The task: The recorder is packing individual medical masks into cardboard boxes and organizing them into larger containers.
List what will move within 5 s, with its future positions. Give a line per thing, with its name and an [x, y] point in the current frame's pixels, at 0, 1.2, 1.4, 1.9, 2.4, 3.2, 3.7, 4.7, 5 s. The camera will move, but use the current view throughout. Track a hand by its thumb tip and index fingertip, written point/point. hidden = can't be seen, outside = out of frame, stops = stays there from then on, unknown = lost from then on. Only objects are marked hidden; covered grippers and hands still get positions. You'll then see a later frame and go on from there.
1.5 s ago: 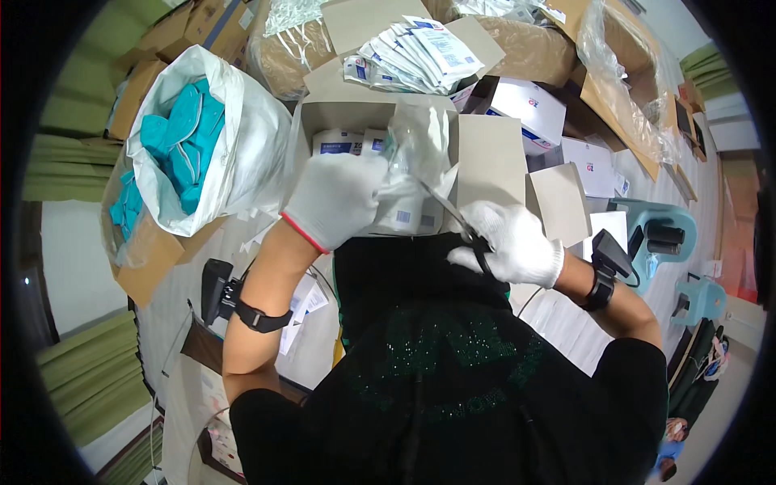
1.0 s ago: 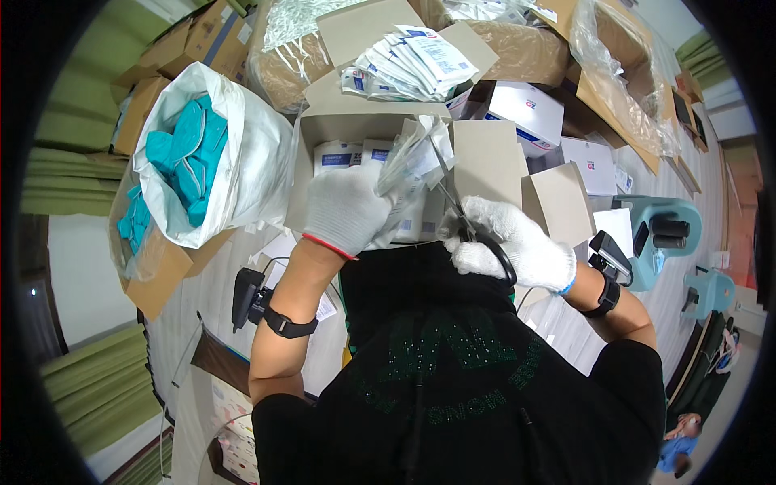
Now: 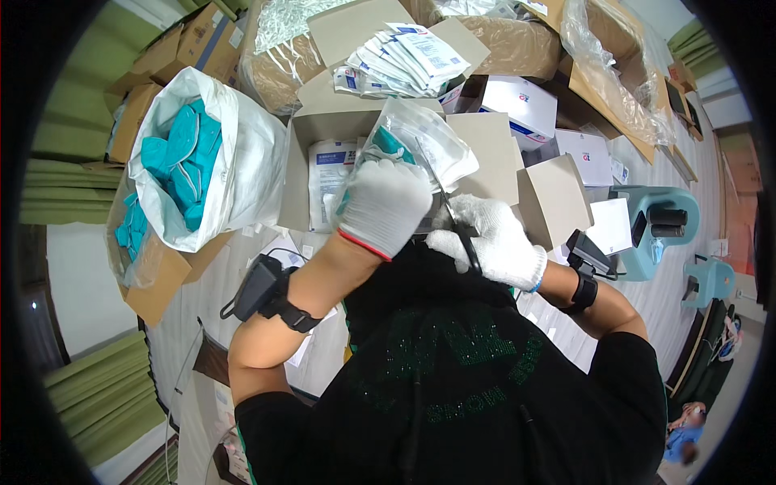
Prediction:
black-handled scissors: [453, 223] [455, 213] [457, 214] [457, 211] [476, 220] [525, 192] [533, 167] [466, 205] [455, 196]
stack of packaged masks: [406, 155] [390, 170] [389, 174] [394, 155] [408, 168] [381, 67] [388, 77] [364, 65] [364, 65]
left hand: [407, 190]/[402, 186] [380, 177]/[377, 164] [387, 182]/[385, 168] [394, 195]/[394, 187] [386, 194]/[391, 185] [384, 72]/[388, 51] [395, 113]/[381, 93] [458, 175]/[466, 178] [449, 164]/[457, 167]
right hand: [433, 241]/[447, 237] [443, 245]/[448, 214] [450, 243]/[451, 221] [441, 246]/[456, 217] [466, 252]/[463, 207] [518, 227]/[522, 198] [522, 199]/[521, 171] [476, 264]/[457, 207] [476, 229]/[463, 200]

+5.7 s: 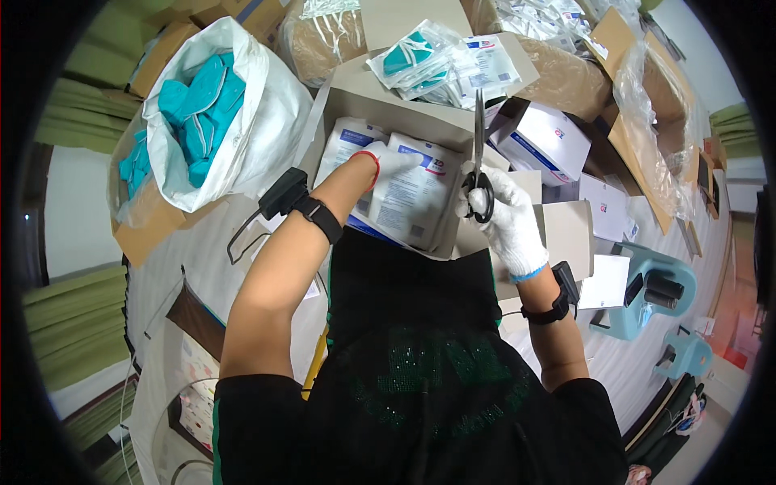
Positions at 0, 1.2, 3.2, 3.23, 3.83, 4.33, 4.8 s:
black-handled scissors: [478, 167] [512, 148] [470, 203] [473, 205] [487, 285] [488, 271] [490, 262]
stack of packaged masks: [412, 190] [410, 173] [407, 261] [406, 259] [383, 242] [376, 245] [375, 234]
left hand: [422, 161]/[396, 162] [472, 244]/[475, 224] [353, 220]/[377, 198] [359, 217]/[379, 195] [342, 203]/[347, 176] [365, 225]/[369, 182] [351, 195]/[363, 177]
right hand: [475, 194]/[472, 171] [485, 170]/[489, 159] [446, 253]/[455, 193] [453, 249]/[463, 189] [496, 333]/[493, 271] [495, 304]/[490, 257] [498, 306]/[495, 258]

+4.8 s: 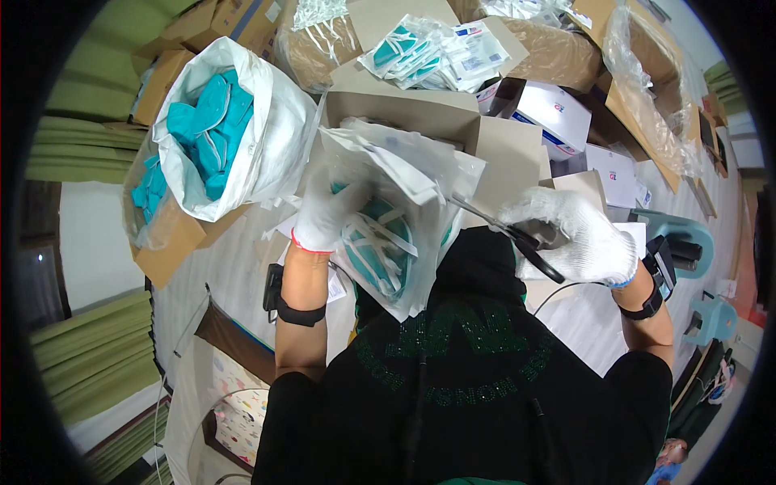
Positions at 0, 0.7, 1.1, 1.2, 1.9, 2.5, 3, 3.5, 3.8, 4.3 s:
black-handled scissors: [504, 229] [513, 253] [526, 266] [521, 255] [507, 236] [499, 224] [509, 219] [518, 210] [532, 211] [508, 186]
stack of packaged masks: [392, 221] [374, 231] [365, 233] [365, 232] [382, 234] [388, 236] [369, 233] [379, 17] [421, 72] [427, 60]
left hand: [364, 185]/[374, 167] [311, 185]/[346, 168] [315, 173]/[337, 159] [316, 181]/[334, 167] [313, 185]/[352, 167] [325, 182]/[363, 167] [312, 184]/[326, 143] outside [424, 61]/[407, 37] [428, 82]/[462, 59]
right hand: [519, 271]/[509, 224] [522, 298]/[509, 239] [542, 313]/[531, 253] [547, 295]/[536, 239] [526, 278]/[523, 226] [527, 257]/[511, 218] [527, 247]/[518, 210] [522, 237]/[519, 201] [530, 241]/[532, 206] [523, 220]/[507, 158]

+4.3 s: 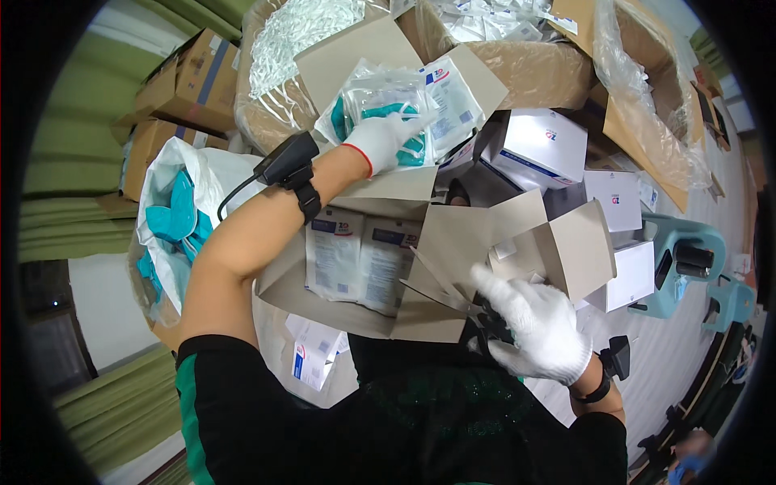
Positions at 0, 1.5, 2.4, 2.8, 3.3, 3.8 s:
black-handled scissors: [473, 312] [447, 324] [455, 325] [420, 308] [403, 317] [434, 308]
stack of packaged masks: [386, 119] [373, 131] [356, 127] stops
stack of packaged masks: [335, 255] [335, 255] [335, 255] [335, 255] [346, 290] [352, 301]
open cardboard mask box: [361, 263] [356, 304] [325, 315] [357, 321] [368, 308] [368, 308]
left hand: [390, 149]/[424, 113] [389, 201]/[383, 189] [391, 359]/[381, 344] [421, 342]/[418, 328] [369, 283]/[338, 260] [337, 299]/[328, 285]
right hand: [493, 337]/[468, 288] [474, 339]/[450, 312] [459, 346]/[450, 307] [424, 332]/[421, 295] [419, 331]/[409, 307] [437, 330]/[436, 296]

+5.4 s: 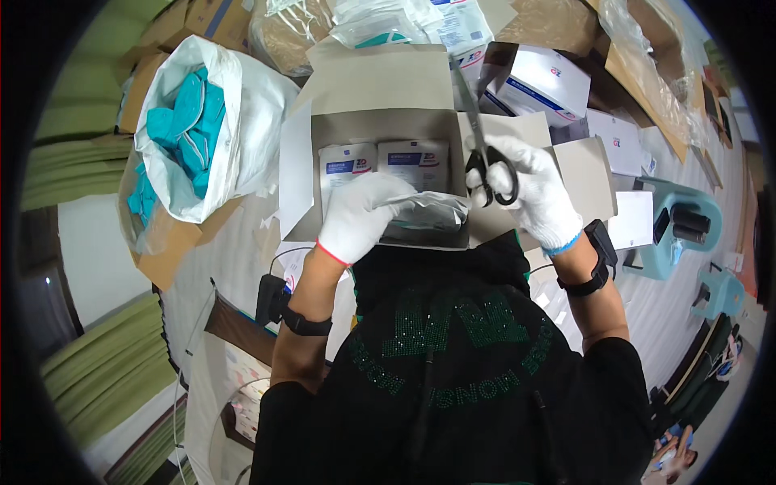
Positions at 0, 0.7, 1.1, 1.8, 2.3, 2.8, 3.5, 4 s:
black-handled scissors: [481, 148] [514, 180] [500, 188] [497, 189] [499, 188] [507, 194] [473, 202] [475, 194]
stack of packaged masks: [422, 211] [399, 201] [384, 195] [386, 203] [385, 206] [398, 209] outside [426, 2]
left hand: [406, 210]/[410, 195] [351, 185]/[364, 171] [343, 163]/[348, 152] [373, 158]/[379, 154] [382, 161]/[385, 156] [392, 164]/[395, 162] outside outside/[360, 5]
right hand: [496, 172]/[476, 146] [523, 204]/[513, 161] [519, 219]/[502, 171] [526, 208]/[502, 177] [524, 202]/[503, 178] [534, 209]/[510, 183] [501, 225]/[487, 188] [500, 220]/[486, 181]

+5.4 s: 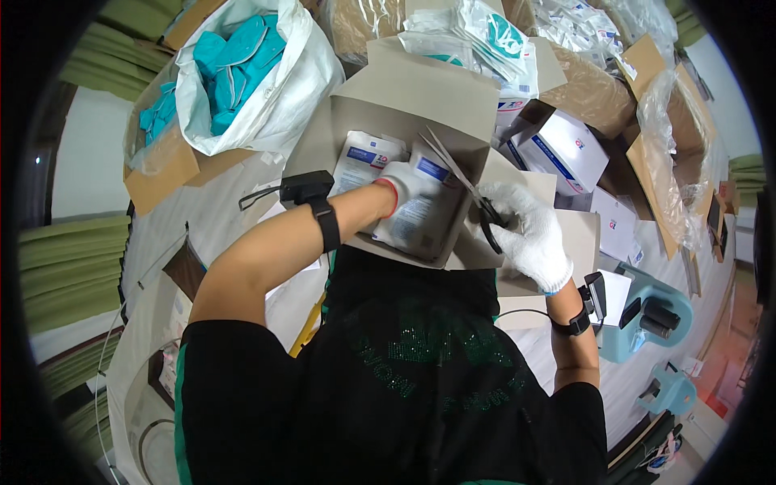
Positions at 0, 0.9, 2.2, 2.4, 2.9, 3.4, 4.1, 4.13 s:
black-handled scissors: [479, 200] [501, 164] [517, 214] [527, 209] [514, 207] [498, 196] [505, 177] [499, 177]
stack of packaged masks: [422, 204] [446, 184] [394, 170] [370, 19] [472, 10] [454, 32] [466, 20] [466, 20]
left hand: [435, 187]/[420, 178] [460, 204]/[452, 148] [355, 85]/[382, 81] outside [465, 8]/[478, 3] [470, 64]/[480, 47] [425, 111]/[413, 106] [418, 143]/[405, 135]
right hand: [483, 227]/[488, 194] [488, 190]/[496, 160] [520, 243]/[514, 204] [524, 245]/[526, 205] [509, 235]/[518, 199] [498, 226]/[506, 191] [507, 209]/[511, 176] [503, 206]/[507, 172]

